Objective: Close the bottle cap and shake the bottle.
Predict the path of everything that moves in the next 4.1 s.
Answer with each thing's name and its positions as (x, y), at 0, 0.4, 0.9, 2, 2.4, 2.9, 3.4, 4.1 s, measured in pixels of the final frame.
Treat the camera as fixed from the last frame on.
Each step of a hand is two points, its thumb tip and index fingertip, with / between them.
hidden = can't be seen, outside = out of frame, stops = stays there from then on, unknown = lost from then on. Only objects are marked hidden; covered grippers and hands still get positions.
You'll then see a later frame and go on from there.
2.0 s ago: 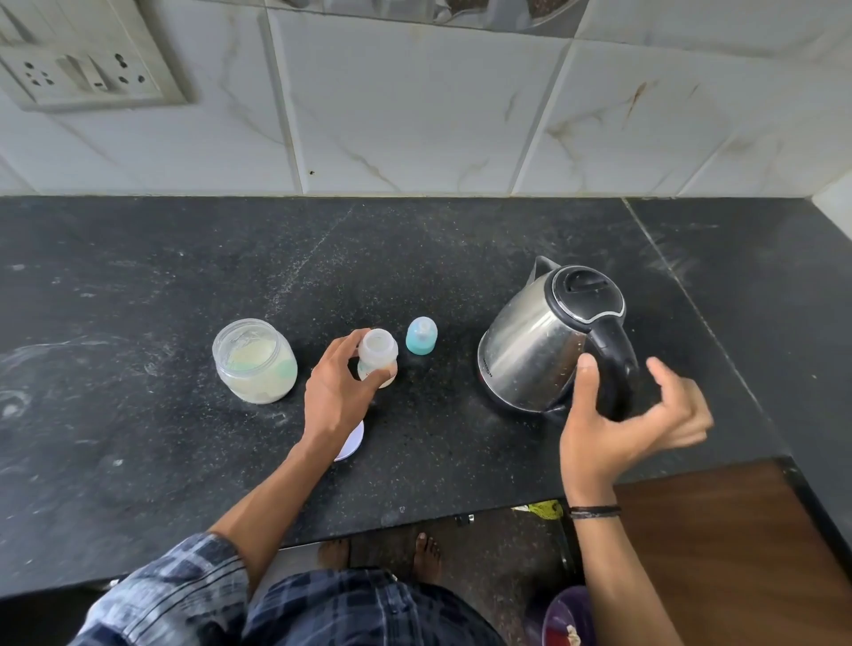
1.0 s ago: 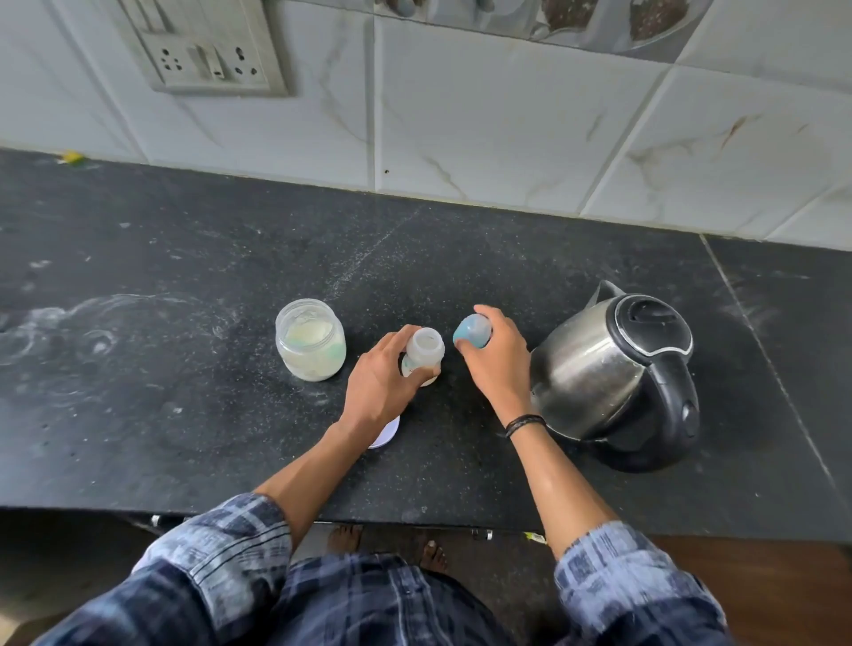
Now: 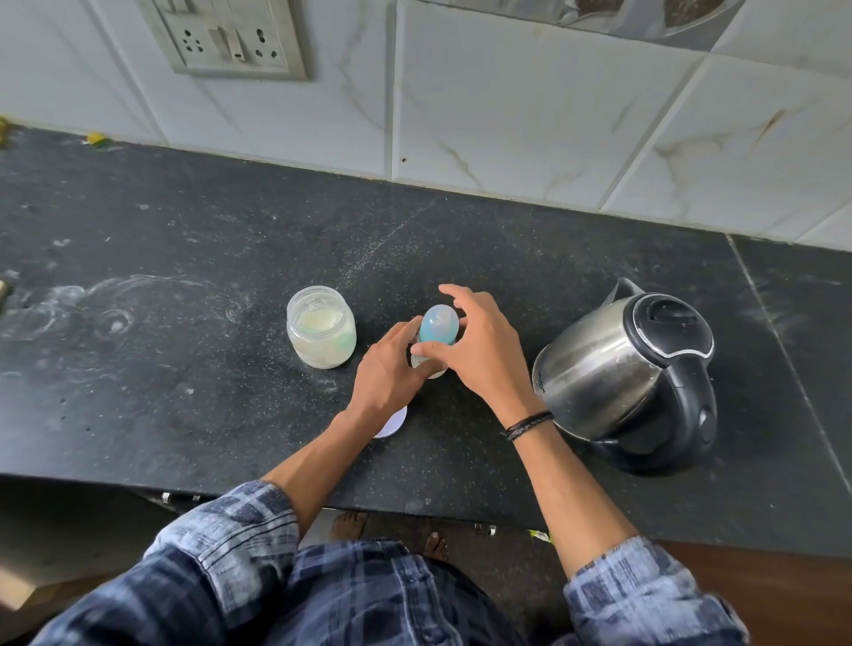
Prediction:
right hand: (413, 347)/(443, 289) (418, 348)/(442, 291) (433, 347)/(440, 295) (432, 347)/(443, 293) (436, 344)/(446, 295) (428, 355)/(453, 283) (433, 348)/(452, 289) (435, 347)/(444, 299)

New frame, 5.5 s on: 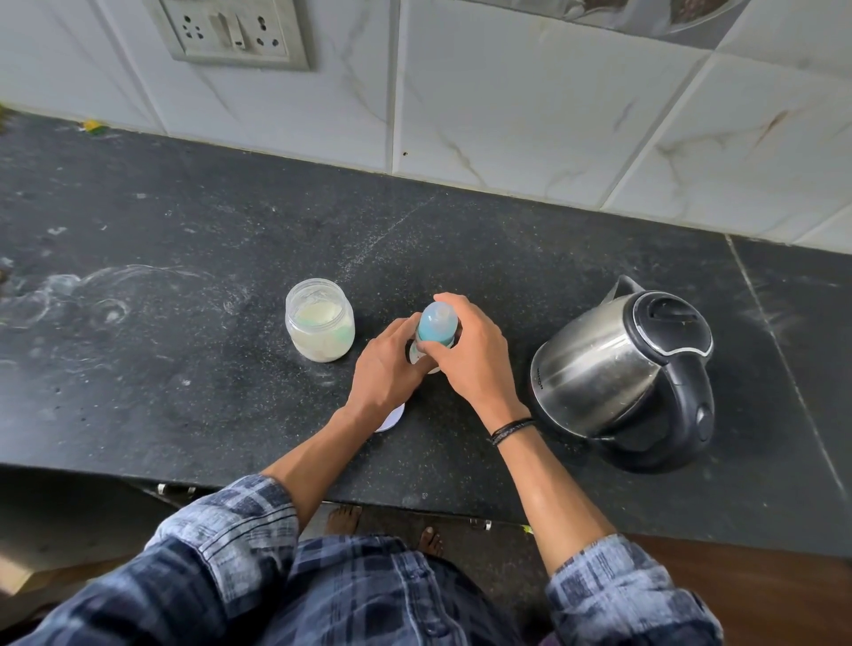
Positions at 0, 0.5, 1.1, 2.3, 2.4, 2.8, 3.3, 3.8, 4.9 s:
clear printed baby bottle: (423, 353) (422, 353) (422, 352) (424, 353) (424, 353) (424, 353) (430, 357) (436, 349) (462, 336)
teal bottle cap with clear cover: (437, 324) (438, 323) (436, 323) (435, 325) (434, 324) (433, 324) (436, 328) (452, 308) (509, 286)
left hand: (436, 351)/(434, 317) (427, 349)/(431, 317) (426, 346)/(428, 315) (435, 351)/(433, 327) (429, 353)/(431, 330) (425, 353)/(430, 330) (420, 363)/(417, 320) (388, 384)/(391, 364) (386, 382)/(382, 365)
right hand: (421, 345)/(439, 300) (420, 343)/(446, 307) (421, 345)/(444, 294) (424, 348)/(434, 295) (424, 347)/(436, 293) (421, 347)/(440, 294) (418, 350)/(430, 296) (422, 343)/(462, 276) (466, 314)/(553, 257)

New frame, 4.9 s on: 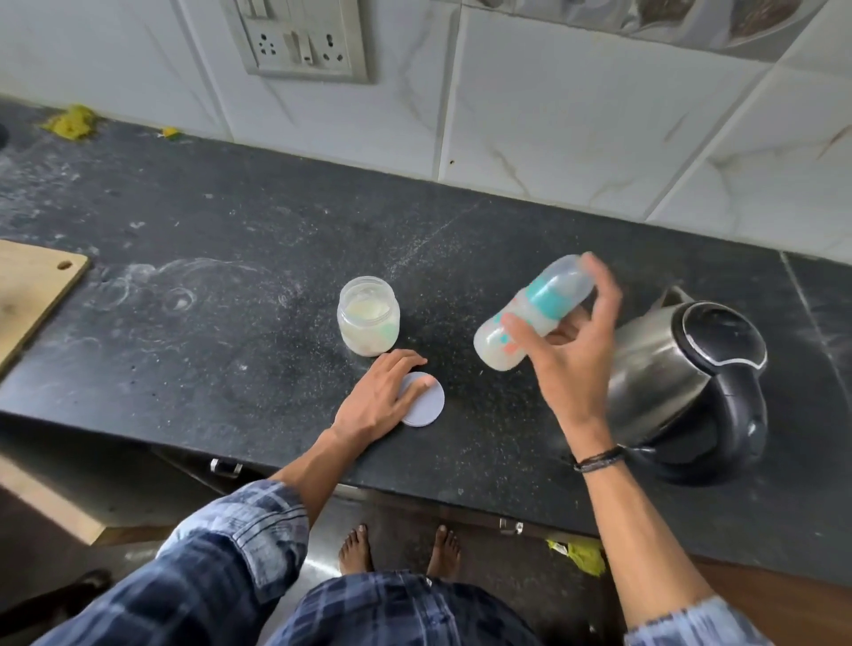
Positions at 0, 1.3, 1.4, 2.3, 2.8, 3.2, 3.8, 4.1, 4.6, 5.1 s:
clear printed baby bottle: (510, 334) (536, 322) (519, 348) (540, 313) (517, 319) (540, 290) (525, 297) (522, 290) (546, 284) (534, 299)
teal bottle cap with clear cover: (559, 288) (608, 299) (553, 305) (615, 284) (570, 279) (622, 270) (599, 276) (596, 267) (631, 260) (612, 269)
right hand: (515, 313)/(605, 261) (533, 317)/(627, 272) (513, 330)/(584, 278) (548, 300)/(646, 263) (524, 298)/(599, 249) (546, 281)/(639, 250) (537, 285)/(628, 249) (533, 281)/(622, 240) (562, 270)/(656, 244) (550, 282)/(647, 245)

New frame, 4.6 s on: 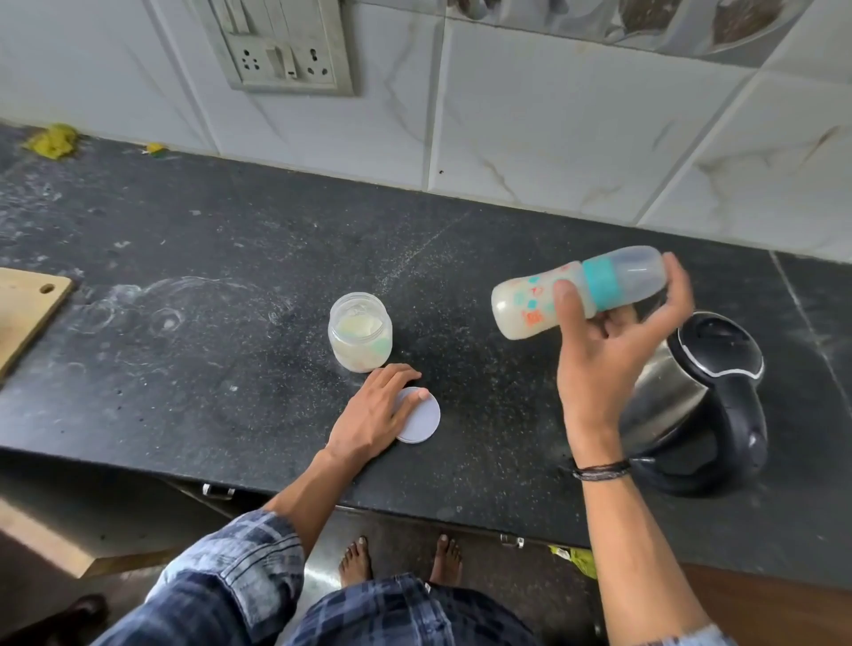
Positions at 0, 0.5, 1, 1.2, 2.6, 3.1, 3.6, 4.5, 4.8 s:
clear printed baby bottle: (538, 301) (526, 317) (502, 344) (524, 305) (518, 312) (496, 333) (488, 353) (486, 371) (483, 371)
teal bottle cap with clear cover: (623, 276) (604, 286) (548, 294) (606, 283) (597, 295) (561, 294) (525, 298) (498, 341) (498, 342)
right hand: (553, 287)/(648, 259) (542, 300)/(639, 261) (511, 311)/(584, 265) (538, 291)/(629, 258) (535, 303)/(619, 276) (514, 306)/(583, 267) (496, 312)/(552, 263) (477, 367)/(504, 317) (460, 387)/(498, 321)

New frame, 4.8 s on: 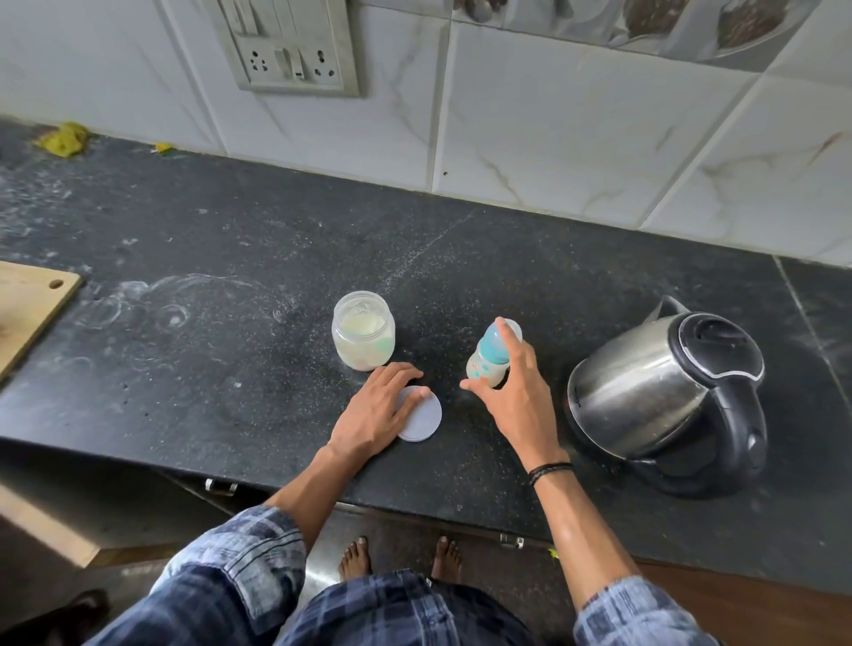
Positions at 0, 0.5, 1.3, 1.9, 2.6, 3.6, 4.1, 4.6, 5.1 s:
clear printed baby bottle: (485, 369) (528, 302) (515, 347) (517, 338) (523, 325) (544, 300) (535, 307) (506, 343) (543, 298)
teal bottle cap with clear cover: (499, 341) (602, 284) (550, 299) (556, 286) (594, 290) (634, 285) (619, 283) (548, 293) (630, 285)
right hand: (462, 385)/(500, 319) (524, 301)/(643, 250) (503, 324)/(578, 259) (509, 310)/(586, 246) (527, 308)/(618, 254) (548, 291)/(654, 249) (548, 289)/(652, 251) (506, 307)/(576, 253) (553, 288)/(656, 254)

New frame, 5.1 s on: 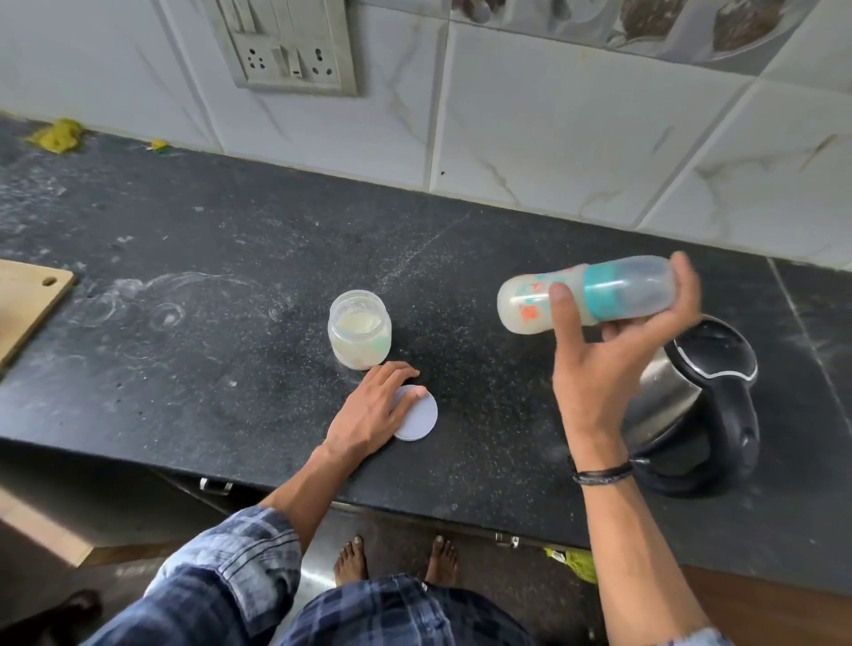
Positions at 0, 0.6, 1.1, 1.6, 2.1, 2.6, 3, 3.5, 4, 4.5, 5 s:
clear printed baby bottle: (541, 300) (541, 307) (514, 356) (496, 380) (491, 376) (505, 347) (521, 307) (498, 354) (515, 321) (495, 341) (483, 362)
teal bottle cap with clear cover: (627, 288) (625, 289) (544, 306) (505, 346) (504, 348) (531, 299) (595, 271) (527, 306) (585, 282) (549, 294) (518, 305)
right hand: (550, 290)/(653, 258) (554, 295)/(652, 263) (502, 325)/(559, 272) (480, 369)/(512, 318) (473, 379)/(519, 320) (488, 339)/(558, 275) (517, 305)/(633, 253) (485, 341)/(551, 280) (508, 310)/(603, 259) (494, 326)/(574, 268) (476, 337)/(542, 278)

